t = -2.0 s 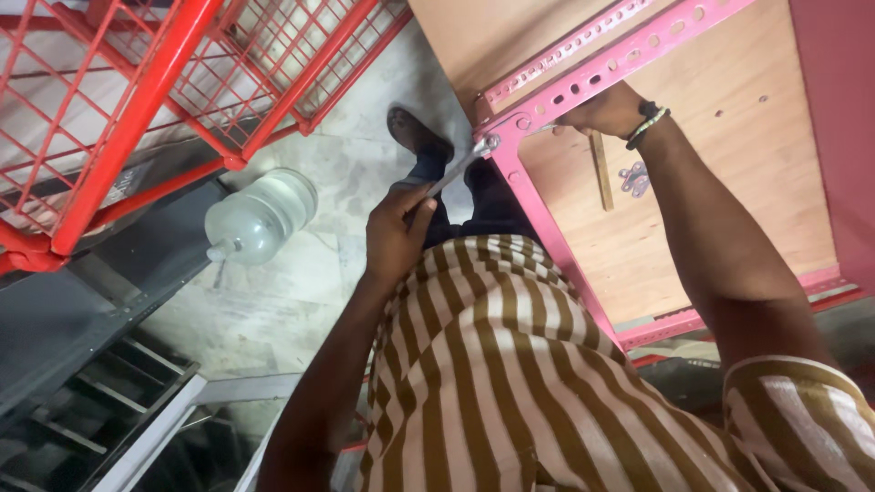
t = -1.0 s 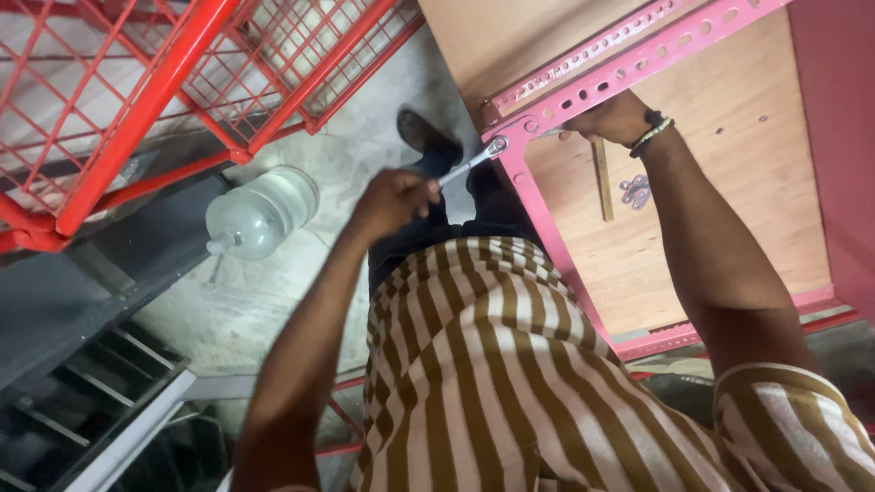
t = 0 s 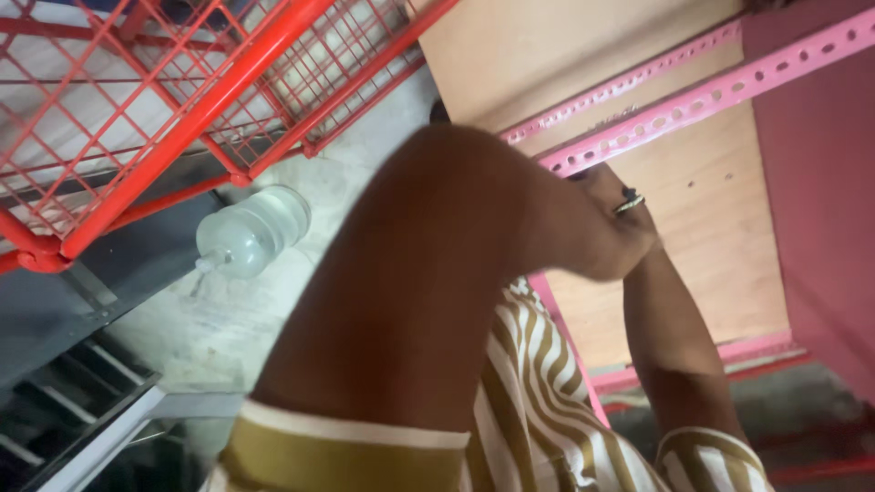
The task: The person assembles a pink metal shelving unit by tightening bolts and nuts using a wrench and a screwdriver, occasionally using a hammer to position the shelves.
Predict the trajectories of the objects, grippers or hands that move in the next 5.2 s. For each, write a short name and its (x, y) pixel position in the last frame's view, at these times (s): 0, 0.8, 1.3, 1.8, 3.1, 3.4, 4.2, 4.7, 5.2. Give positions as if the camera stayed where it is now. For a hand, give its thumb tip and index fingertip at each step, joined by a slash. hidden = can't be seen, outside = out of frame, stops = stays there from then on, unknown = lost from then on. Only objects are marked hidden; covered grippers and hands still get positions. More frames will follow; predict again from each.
silver ring spanner: hidden (472, 217) (489, 217) (476, 192) (482, 216) (496, 225) (482, 213) (548, 187) (517, 200)
silver open-end wrench: hidden (548, 180) (554, 178) (552, 181) (555, 185) (560, 182) (556, 186) (545, 202) (573, 187)
left hand: (546, 202)/(542, 191) (456, 239)/(454, 243) (475, 235)/(471, 243) (451, 201)/(444, 205) (467, 241)/(465, 242) (478, 244)/(479, 249) (457, 225)/(456, 237) (585, 129)/(570, 131) (570, 246)/(563, 249)
right hand: (556, 189)/(555, 174) (559, 176)/(558, 179) (566, 173)/(562, 173) (566, 178)/(561, 179) (567, 183)/(563, 178) (572, 180)/(570, 177) (568, 184)/(566, 176) (563, 196)/(563, 191) (564, 187)/(560, 187)

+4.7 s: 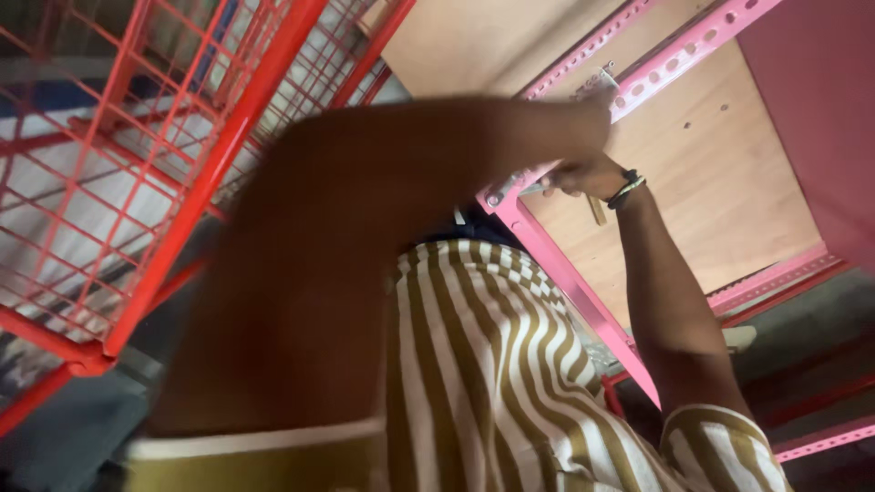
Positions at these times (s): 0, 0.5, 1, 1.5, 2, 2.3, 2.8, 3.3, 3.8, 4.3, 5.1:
silver ring spanner: (536, 174) (506, 193) (478, 213) (480, 214) (486, 166) (494, 182) (506, 206) (488, 215) (469, 194) (475, 197) (485, 202)
silver open-end wrench: (536, 187) (562, 166) (548, 166) (545, 167) (547, 185) (549, 181) (552, 175) (556, 166) (549, 175) (548, 169) (548, 160)
left hand: (562, 108)/(547, 113) (570, 228)/(564, 231) (463, 234)/(463, 237) (464, 231)/(459, 238) (493, 128)/(479, 126) (628, 188)/(617, 177) (483, 222)/(478, 216) (471, 235)/(469, 240) (446, 196)/(439, 198) (655, 201)/(654, 200) (469, 223)/(465, 230)
right hand: (554, 178)/(552, 173) (553, 169)/(549, 169) (560, 160)/(556, 162) (558, 161)/(555, 163) (560, 175)/(554, 172) (561, 178)/(557, 173) (561, 171)/(557, 172) (565, 160)/(564, 166) (560, 171)/(558, 170) (564, 177)/(560, 177) (563, 157)/(560, 160)

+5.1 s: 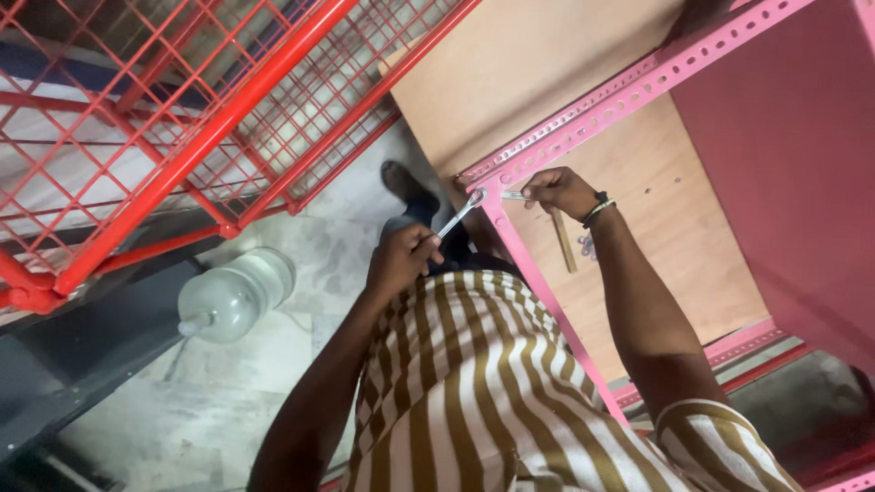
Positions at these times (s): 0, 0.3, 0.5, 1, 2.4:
silver ring spanner: (454, 221) (455, 217) (446, 215) (446, 184) (435, 196)
silver open-end wrench: (515, 195) (514, 195) (509, 199) (503, 208) (496, 175)
left hand: (438, 240)/(435, 247) (437, 232)/(432, 241) (426, 227)/(419, 235) (430, 164)/(423, 161) (418, 209)/(413, 215)
right hand: (529, 193)/(527, 197) (527, 195)/(522, 198) (522, 200)/(519, 203) (512, 208)/(510, 210) (509, 177)/(505, 179)

